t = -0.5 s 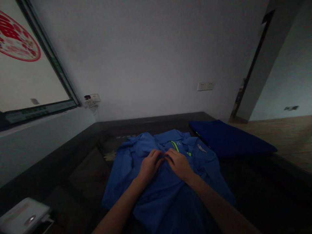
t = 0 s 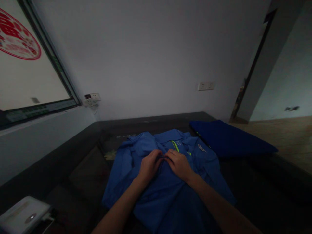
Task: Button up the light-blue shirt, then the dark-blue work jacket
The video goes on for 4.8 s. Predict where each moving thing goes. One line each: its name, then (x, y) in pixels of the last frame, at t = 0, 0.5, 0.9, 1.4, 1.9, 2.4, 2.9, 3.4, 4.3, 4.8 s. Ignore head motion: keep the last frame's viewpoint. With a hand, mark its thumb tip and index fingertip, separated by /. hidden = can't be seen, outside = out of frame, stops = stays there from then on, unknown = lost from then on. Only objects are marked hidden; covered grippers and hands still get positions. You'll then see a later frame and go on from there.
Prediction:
left hand: (161, 159)/(163, 155) (160, 158)/(162, 155) (153, 149)/(155, 151) (159, 163)/(158, 156) (156, 152)/(153, 152) (161, 156)/(162, 154) (159, 155)/(163, 155) (162, 157)/(163, 155) (162, 156)/(164, 159) (162, 159)/(163, 161)
right hand: (166, 158)/(163, 158) (167, 156)/(164, 157) (173, 149)/(171, 148) (173, 146)/(176, 151) (175, 151)/(172, 150) (164, 155)/(166, 153) (167, 153)/(166, 153) (166, 154)/(165, 155) (168, 154)/(167, 152) (165, 157)/(166, 156)

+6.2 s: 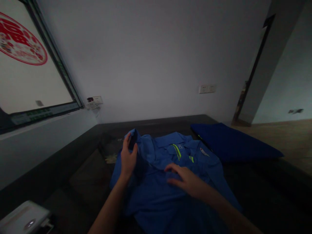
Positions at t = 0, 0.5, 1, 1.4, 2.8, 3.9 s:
light-blue shirt: (165, 182) (165, 175) (173, 180) (177, 180) (167, 187) (107, 166)
right hand: (169, 183)/(164, 172) (221, 197)/(213, 184) (220, 181)/(215, 176) (221, 181)/(219, 168) unknown

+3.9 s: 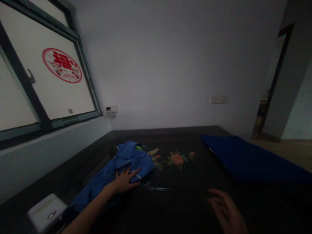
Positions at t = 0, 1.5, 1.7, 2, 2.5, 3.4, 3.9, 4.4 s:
light-blue shirt: (117, 170) hidden (111, 162) (110, 156) (107, 158) (111, 158) stops
dark-blue work jacket: (249, 158) (249, 158) (249, 158) (248, 157) (244, 155) (175, 187) (180, 182) (179, 139)
right hand: (213, 199)/(211, 192) (211, 194)/(204, 189) (224, 175)/(223, 167) (228, 168)/(231, 160) (228, 161)/(225, 158) unknown

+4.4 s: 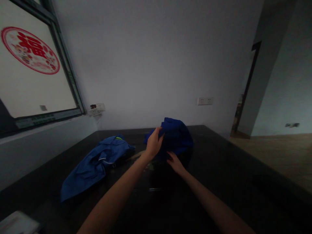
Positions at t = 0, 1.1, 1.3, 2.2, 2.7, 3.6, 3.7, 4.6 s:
dark-blue work jacket: (172, 138) (179, 173) (184, 181) (161, 176) (161, 194) (170, 193) (170, 196) (164, 189)
left hand: (163, 134)/(163, 129) (192, 178)/(190, 184) (180, 167)/(182, 169) unknown
right hand: (168, 159)/(166, 152) (192, 158)/(188, 160) (193, 157)/(190, 160) (222, 158)/(221, 161) (237, 175)/(236, 178) (176, 172)/(173, 163) (177, 170)/(174, 165) (201, 152)/(202, 149)

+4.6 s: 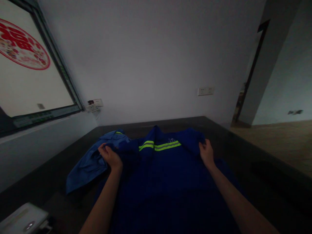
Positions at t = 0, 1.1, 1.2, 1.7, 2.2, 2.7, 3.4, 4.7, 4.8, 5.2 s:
dark-blue work jacket: (163, 179) (163, 178) (163, 177) (175, 173) (175, 178) (178, 180) (176, 180) (175, 188) stops
left hand: (109, 146)/(110, 143) (178, 233)/(185, 206) (174, 233)/(183, 206) (132, 171)/(141, 160) (131, 153)/(139, 146) (156, 179)/(160, 165) (140, 188)/(147, 175) (181, 161)/(181, 162) stops
right hand: (200, 143)/(201, 139) (168, 149)/(166, 145) (169, 149)/(167, 144) (195, 147)/(195, 144) (207, 166)/(215, 170) unknown

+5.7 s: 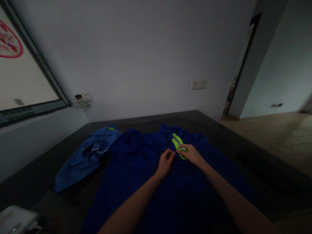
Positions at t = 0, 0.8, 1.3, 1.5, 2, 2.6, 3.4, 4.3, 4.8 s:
left hand: (176, 152)/(174, 157) (175, 152)/(174, 156) (175, 152)/(174, 156) (175, 153)/(174, 157) (174, 154)/(173, 156) (176, 153)/(174, 151) (166, 153)/(170, 148) (164, 160)/(169, 154) (166, 161)/(171, 158)
right hand: (177, 150)/(176, 150) (177, 149)/(177, 149) (177, 150)/(176, 149) (177, 151)/(175, 151) (174, 153)/(173, 154) (177, 148)/(177, 148) (189, 145)/(189, 148) (173, 140)/(171, 140) (174, 154)/(173, 151)

